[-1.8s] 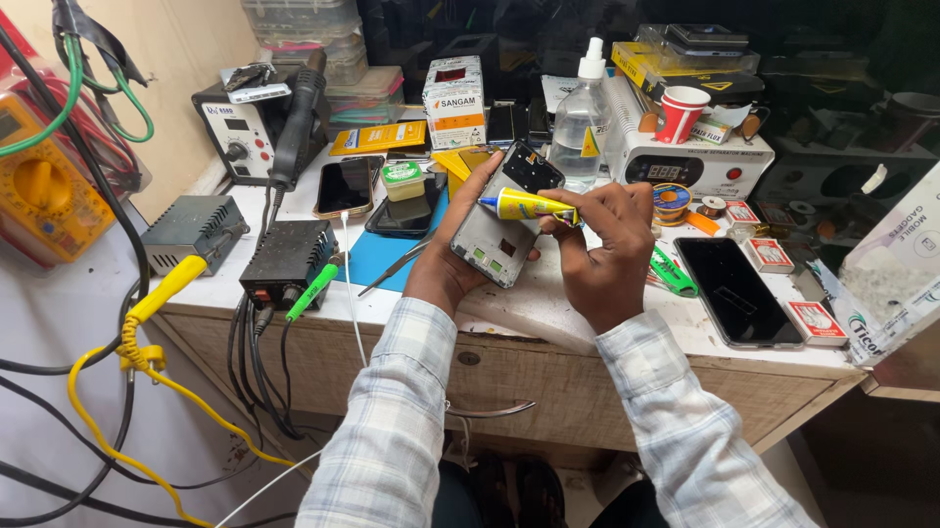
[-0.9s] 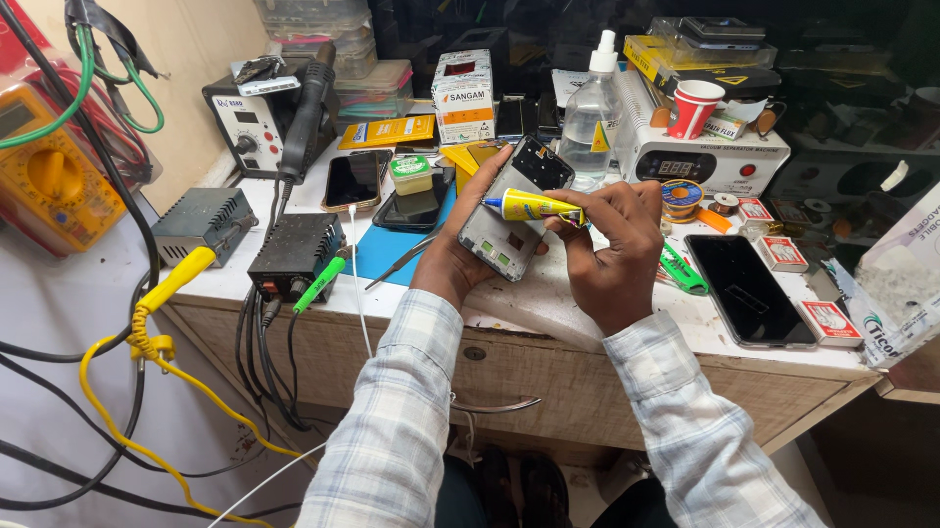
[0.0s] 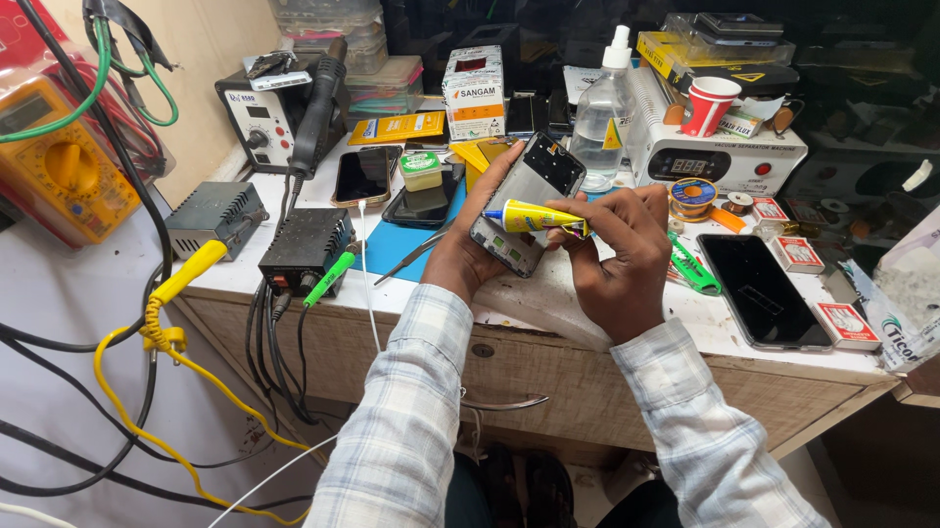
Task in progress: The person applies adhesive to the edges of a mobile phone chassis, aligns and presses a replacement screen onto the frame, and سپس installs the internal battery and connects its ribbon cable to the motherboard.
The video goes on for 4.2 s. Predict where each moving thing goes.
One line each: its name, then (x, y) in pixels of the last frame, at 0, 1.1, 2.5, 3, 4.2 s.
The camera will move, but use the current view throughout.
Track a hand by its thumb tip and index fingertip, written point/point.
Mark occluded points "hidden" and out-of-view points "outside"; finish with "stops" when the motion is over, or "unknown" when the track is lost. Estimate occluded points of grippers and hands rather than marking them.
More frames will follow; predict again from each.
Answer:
grey and black phone chassis: (527, 202) (531, 202) (524, 195) (535, 178) (531, 214)
yellow glue tube with blue nozzle: (538, 219) (534, 229) (634, 176) (645, 117) (609, 131)
left hand: (512, 142)/(554, 163) (516, 140)/(566, 162) (494, 141)/(551, 154) (491, 150)/(519, 154) (499, 161)/(529, 148)
right hand: (558, 227)/(553, 202) (551, 239)/(550, 211) (648, 183)/(638, 179) (653, 128)/(644, 126) (609, 152)/(632, 129)

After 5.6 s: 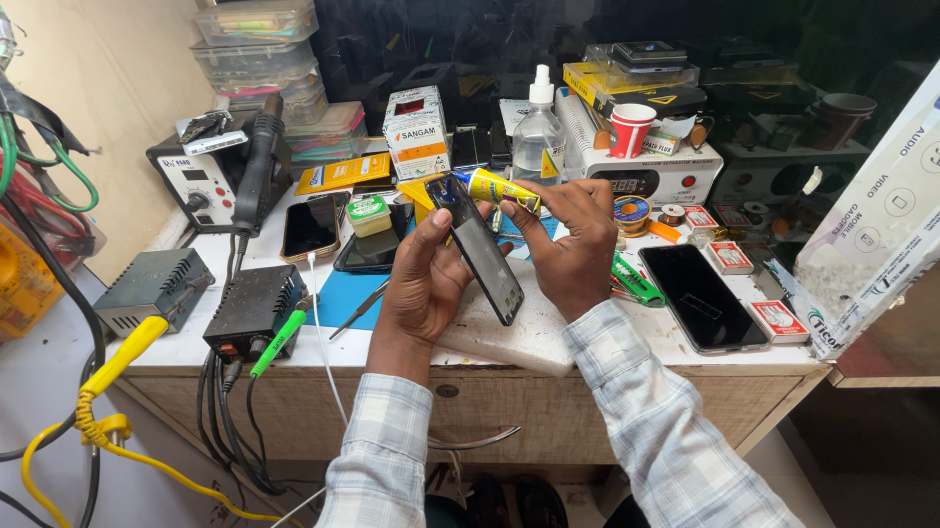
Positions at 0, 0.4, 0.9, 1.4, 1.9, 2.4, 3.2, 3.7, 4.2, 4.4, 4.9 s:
yellow glue tube with blue nozzle: (499, 189) (500, 189) (502, 189) (500, 190) (495, 196) (493, 200) (498, 215) (498, 216) (499, 219) (499, 220) (502, 226)
left hand: (441, 215)/(469, 197) (441, 215)/(470, 197) (442, 216)/(466, 196) (444, 216)/(467, 195) (447, 215)/(456, 193) (443, 212)/(451, 191) (438, 214)/(447, 193) (439, 215)/(449, 196) (436, 215)/(448, 194) stops
right hand: (505, 208)/(518, 182) (504, 208)/(517, 182) (506, 206)/(518, 182) (504, 207)/(517, 184) (500, 213)/(512, 189) (500, 216)/(511, 192) (504, 232)/(519, 211) (503, 232)/(519, 211) (504, 235)/(521, 215) (504, 236)/(521, 217) (507, 242)/(521, 222)

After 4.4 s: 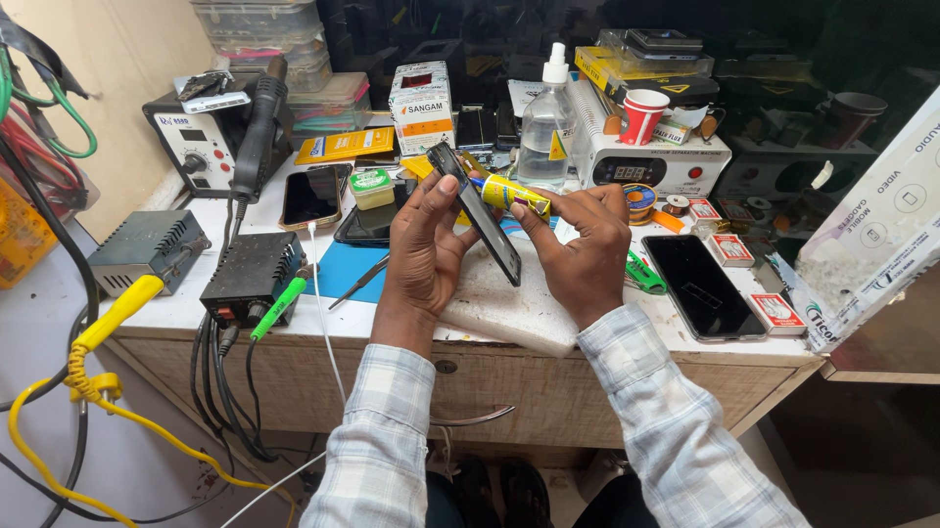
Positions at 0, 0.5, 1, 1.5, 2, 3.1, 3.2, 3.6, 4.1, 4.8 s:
yellow glue tube with blue nozzle: (511, 195) (513, 202) (518, 210) (521, 210) (523, 213) (527, 222) (527, 222) (530, 228) (535, 239) (541, 246)
right hand: (515, 212)/(533, 194) (517, 218)/(533, 198) (521, 227)/(540, 210) (523, 225)/(544, 211) (526, 230)/(550, 219) (528, 238)/(550, 223) (529, 240)/(551, 224) (531, 246)/(552, 234) (536, 254)/(560, 244) (542, 262)/(563, 249)

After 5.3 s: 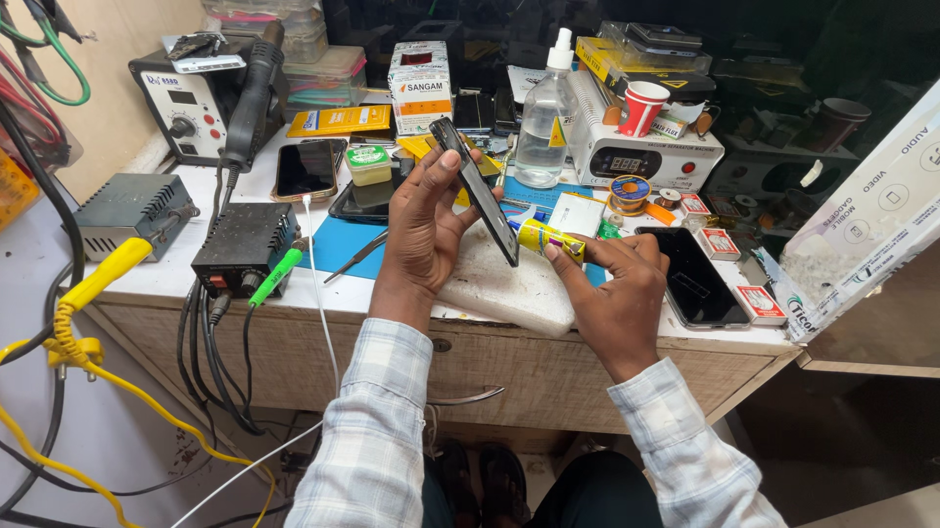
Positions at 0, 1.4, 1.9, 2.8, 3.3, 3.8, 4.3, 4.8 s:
grey and black phone chassis: (477, 191) (478, 192) (477, 192) (484, 199) (468, 187) (438, 193) (428, 193) (428, 193)
yellow glue tube with blue nozzle: (548, 239) (554, 248) (554, 249) (558, 250) (592, 226) (548, 255) (518, 262) (506, 268)
left hand: (454, 161)/(463, 145) (454, 164)/(464, 146) (455, 164)/(464, 146) (466, 173)/(476, 143) (439, 157)/(463, 150) (389, 148)/(447, 146) (368, 157)/(432, 138) (367, 159)/(433, 136)
right hand: (548, 254)/(571, 244) (557, 264)/(581, 249) (557, 265)/(579, 251) (562, 258)/(584, 243) (605, 232)/(592, 218) (559, 263)/(561, 244) (527, 270)/(532, 252) (521, 273)/(524, 254)

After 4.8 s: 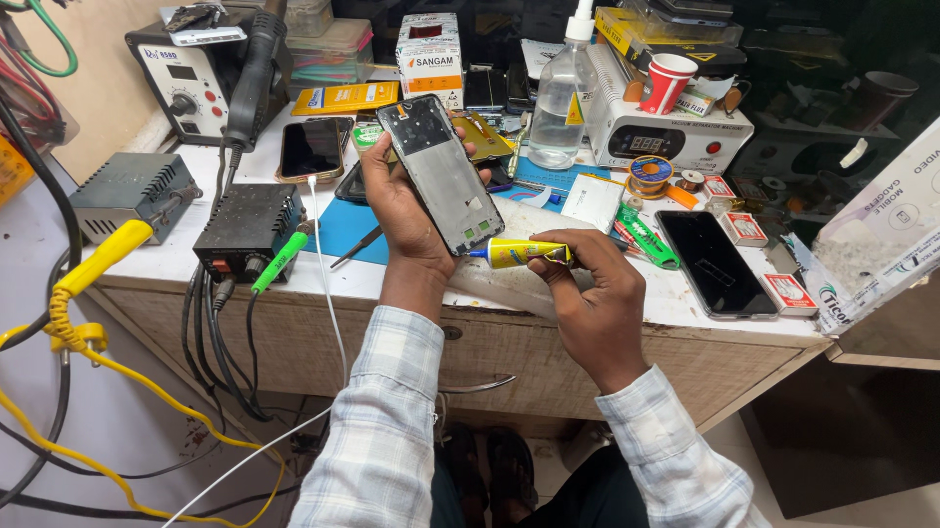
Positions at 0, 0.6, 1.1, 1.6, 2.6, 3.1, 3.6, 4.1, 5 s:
yellow glue tube with blue nozzle: (521, 254) (522, 254) (523, 254) (527, 252) (534, 248) (537, 246) (541, 244) (547, 241) (549, 240)
right hand: (537, 260)/(541, 240) (538, 260)/(540, 239) (539, 260)/(541, 240) (542, 258)/(547, 237) (549, 255)/(554, 237) (550, 254)/(558, 235) (555, 250)/(562, 233) (557, 246)/(566, 229) (560, 248)/(571, 231)

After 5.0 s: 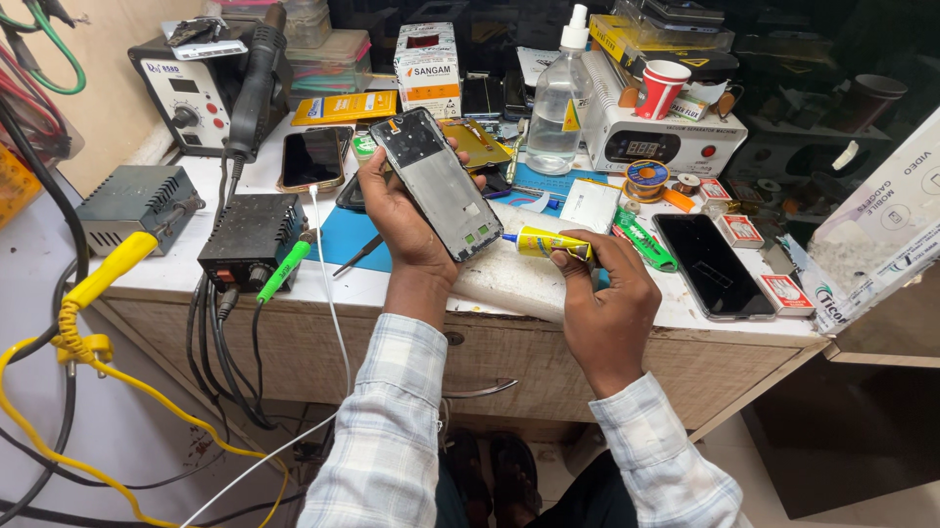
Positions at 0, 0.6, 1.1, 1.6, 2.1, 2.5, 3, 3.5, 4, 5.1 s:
grey and black phone chassis: (436, 183) (437, 184) (439, 184) (436, 184) (437, 184) (438, 183) (449, 186) (464, 187) stops
yellow glue tube with blue nozzle: (548, 243) (548, 244) (547, 245) (544, 247) (542, 248) (549, 246) (615, 133) (524, 128) (512, 121) (502, 119)
left hand: (372, 154)/(436, 128) (372, 154)/(436, 127) (373, 154)/(437, 127) (371, 153)/(436, 128) (372, 154)/(434, 129) (373, 153)/(437, 128) (382, 145)/(455, 115) (406, 142)/(483, 124) (404, 141)/(479, 121) (396, 144)/(467, 125)
right hand: (559, 251)/(570, 234) (557, 250)/(568, 234) (558, 252)/(569, 235) (555, 255)/(564, 238) (554, 255)/(562, 238) (557, 255)/(568, 237) (601, 160)/(601, 158) (521, 160)/(507, 161) (506, 155)/(500, 169) (579, 137)/(577, 129)

